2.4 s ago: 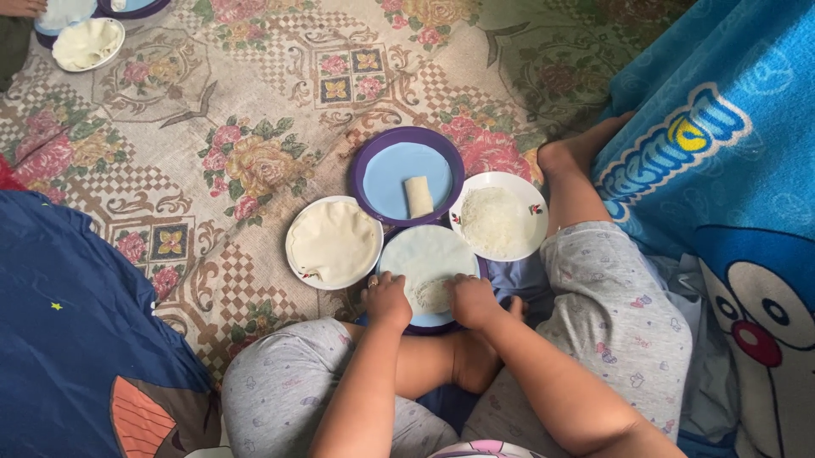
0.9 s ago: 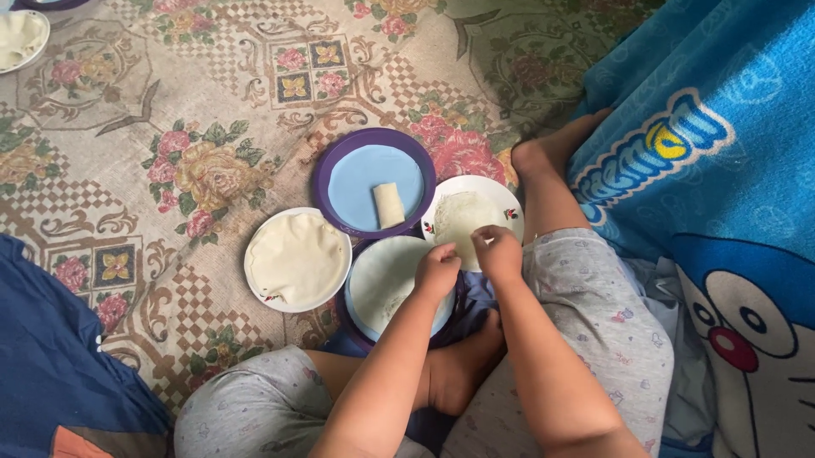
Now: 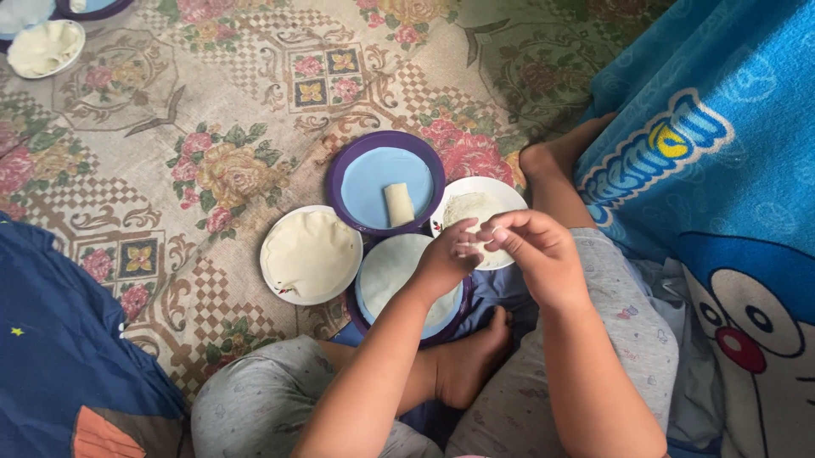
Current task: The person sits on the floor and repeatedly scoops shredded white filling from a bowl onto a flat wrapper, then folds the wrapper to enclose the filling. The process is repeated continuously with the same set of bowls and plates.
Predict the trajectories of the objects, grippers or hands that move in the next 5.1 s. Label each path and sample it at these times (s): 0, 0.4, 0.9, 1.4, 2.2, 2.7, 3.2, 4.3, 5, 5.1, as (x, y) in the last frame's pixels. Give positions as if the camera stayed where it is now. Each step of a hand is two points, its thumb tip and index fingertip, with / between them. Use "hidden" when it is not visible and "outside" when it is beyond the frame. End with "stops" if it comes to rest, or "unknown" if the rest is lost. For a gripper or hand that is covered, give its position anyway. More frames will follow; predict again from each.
pinch of shredded white filling: (479, 237) (417, 302) (416, 305) (420, 303) hidden hidden hidden hidden hidden hidden
small mound of shredded white filling: (416, 314) (416, 314) (416, 314) (416, 314) (413, 314) (411, 314) (410, 311) (402, 297) stops
left hand: (480, 255)/(473, 223) (411, 306)/(414, 299) (404, 312)/(403, 289) (415, 305)/(416, 282) (389, 311)/(397, 297) (387, 312)/(394, 305) (384, 309)/(387, 294) (455, 264)/(463, 247) (470, 248)/(465, 232) (467, 255)/(463, 238)
right hand: (491, 230)/(491, 221) (426, 301)/(418, 298) (433, 305)/(424, 298) (428, 319)/(417, 300) (433, 301)/(426, 297) (432, 297)/(424, 291) (431, 295)/(420, 287) (473, 249)/(478, 236) (484, 236)/(488, 228) (483, 243)/(486, 231)

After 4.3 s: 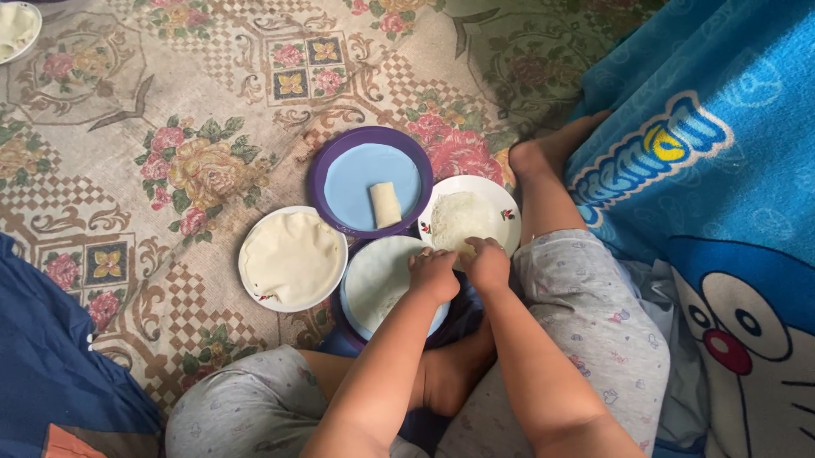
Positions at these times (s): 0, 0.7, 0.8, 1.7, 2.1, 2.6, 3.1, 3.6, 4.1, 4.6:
pinch of shredded white filling: hidden (480, 241) (470, 251) (465, 250) (403, 312) hidden hidden hidden hidden hidden
pinch of shredded white filling: hidden hidden hidden hidden hidden hidden hidden hidden (484, 221) (418, 283)
small mound of shredded white filling: (388, 305) (388, 305) (388, 305) (388, 305) (388, 305) (393, 336) (396, 322) stops
left hand: (446, 273)/(454, 254) (460, 256)/(455, 238) (458, 262)/(454, 244) (470, 252)/(470, 243) (390, 318)/(398, 300) (379, 311)/(387, 297) (420, 278)/(421, 272) (449, 270)/(455, 251) (472, 241)/(463, 216) (416, 293)/(413, 281)
right hand: (463, 255)/(469, 241) (475, 242)/(479, 234) (474, 249)/(477, 236) (470, 252)/(459, 247) (415, 311)/(413, 310) (411, 319)/(401, 303) (449, 269)/(447, 265) (462, 248)/(462, 243) (482, 217)/(482, 214) (427, 290)/(421, 285)

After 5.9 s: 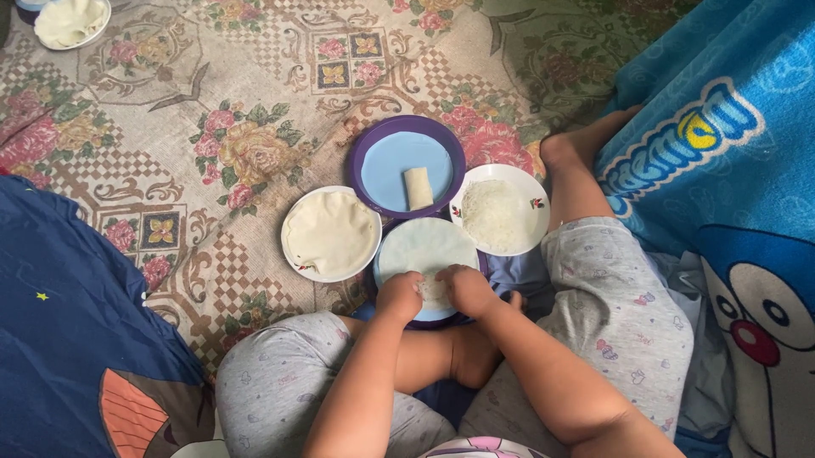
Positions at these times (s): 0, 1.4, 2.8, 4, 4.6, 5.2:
pinch of shredded white filling: hidden hidden (502, 220) (434, 289) hidden hidden
small mound of shredded white filling: (434, 291) (464, 251) (464, 251) (433, 299) stops
left hand: (415, 289)/(421, 277) (466, 245)/(464, 237) (474, 239)/(471, 232) (416, 296)/(415, 291) (404, 292)/(406, 287) (415, 294)/(418, 282)
right hand: (450, 283)/(439, 278) (482, 230)/(480, 221) (509, 224)/(502, 211) (450, 289)/(444, 284) (455, 295)/(456, 294) (453, 290)/(445, 279)

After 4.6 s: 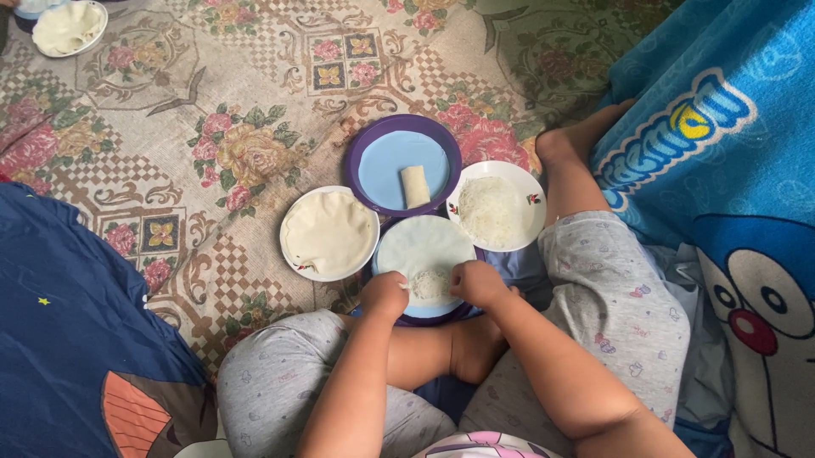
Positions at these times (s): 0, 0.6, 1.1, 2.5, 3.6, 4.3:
pinch of shredded white filling: hidden hidden hidden hidden (523, 170) (456, 247)
left hand: (403, 286)/(405, 281) (414, 288)/(417, 277) (413, 285)/(415, 270) (473, 228)/(470, 219) (511, 204)/(511, 195) (460, 270)/(455, 253)
right hand: (454, 288)/(455, 287) (451, 284)/(443, 273) (447, 276)/(439, 270) (487, 227)/(487, 214) (525, 170)/(530, 162) (458, 248)/(453, 244)

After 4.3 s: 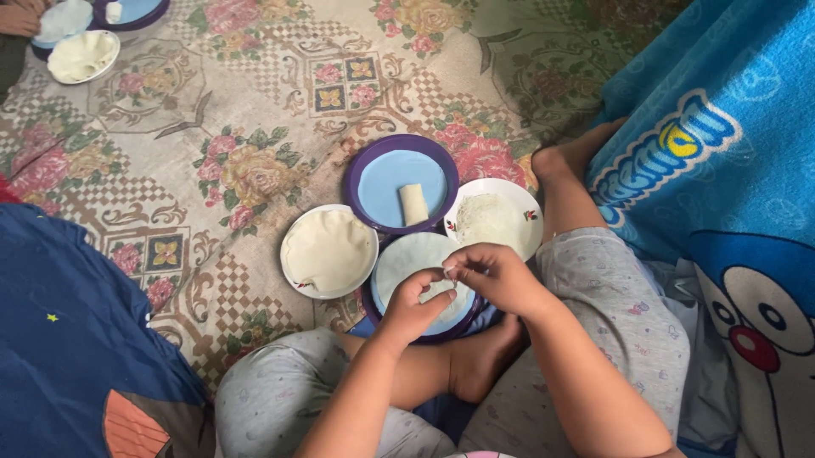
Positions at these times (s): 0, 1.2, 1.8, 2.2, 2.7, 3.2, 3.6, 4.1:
pinch of shredded white filling: (448, 271) (423, 294) hidden hidden hidden hidden hidden hidden
left hand: (454, 294)/(449, 276) (422, 294)/(425, 292) (408, 312)/(407, 294) (413, 318)/(406, 295) (414, 313)/(408, 302) (406, 304)/(408, 294) (406, 305)/(410, 298) (412, 313)/(412, 299)
right hand: (450, 273)/(444, 269) (427, 298)/(422, 294) (453, 297)/(445, 286) (444, 311)/(442, 281) (450, 299)/(439, 292) (450, 294)/(439, 286) (451, 290)/(442, 284) (448, 302)/(439, 295)

